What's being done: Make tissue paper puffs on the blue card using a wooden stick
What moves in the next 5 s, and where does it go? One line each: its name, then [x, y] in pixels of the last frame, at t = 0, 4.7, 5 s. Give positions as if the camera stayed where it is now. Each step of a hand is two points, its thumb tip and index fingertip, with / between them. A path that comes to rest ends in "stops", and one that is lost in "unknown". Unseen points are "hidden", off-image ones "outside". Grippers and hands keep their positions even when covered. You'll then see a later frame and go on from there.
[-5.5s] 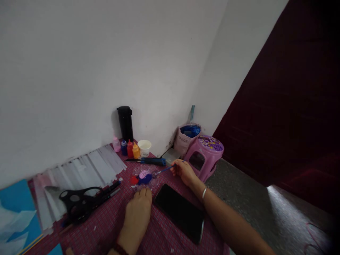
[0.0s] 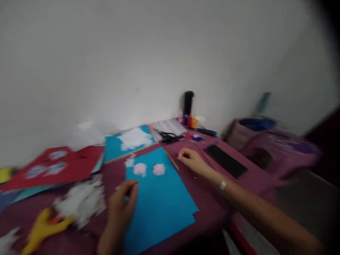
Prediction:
left hand: [134, 187]/[137, 186] [110, 136]/[108, 135] [111, 135]/[109, 136]
right hand: [176, 157]/[178, 161] [171, 149]/[172, 156] [173, 152]/[173, 159]

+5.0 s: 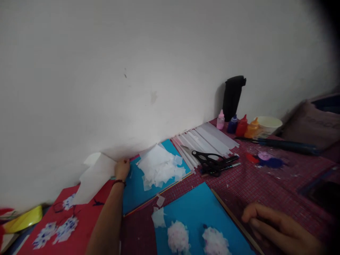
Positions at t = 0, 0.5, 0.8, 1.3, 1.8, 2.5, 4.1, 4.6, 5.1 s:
left hand: [130, 160]/[128, 161] [137, 164]/[135, 162] [134, 160]/[132, 162] [135, 170]/[133, 170] unknown
right hand: [246, 219]/[246, 230] [246, 224]/[247, 236] [245, 222]/[247, 235] [248, 225]/[249, 238] [251, 227]/[249, 235] [254, 235]/[252, 241] outside unknown

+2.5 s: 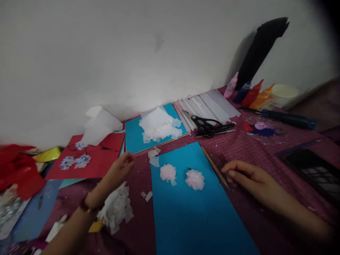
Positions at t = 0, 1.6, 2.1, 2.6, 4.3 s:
left hand: [135, 161]/[134, 162] [96, 217]/[92, 197] unknown
right hand: [226, 171]/[223, 175] [236, 182]/[230, 180] outside outside outside

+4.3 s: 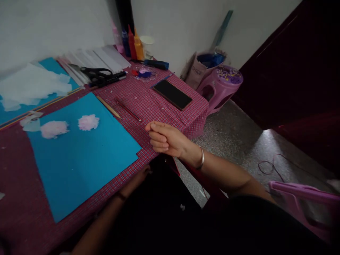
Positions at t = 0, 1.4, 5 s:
left hand: [155, 165]/[154, 160] [189, 212]/[190, 218] [100, 107]/[99, 72]
right hand: [151, 126]/[150, 131] [167, 139]/[173, 150] [66, 95]/[51, 94]

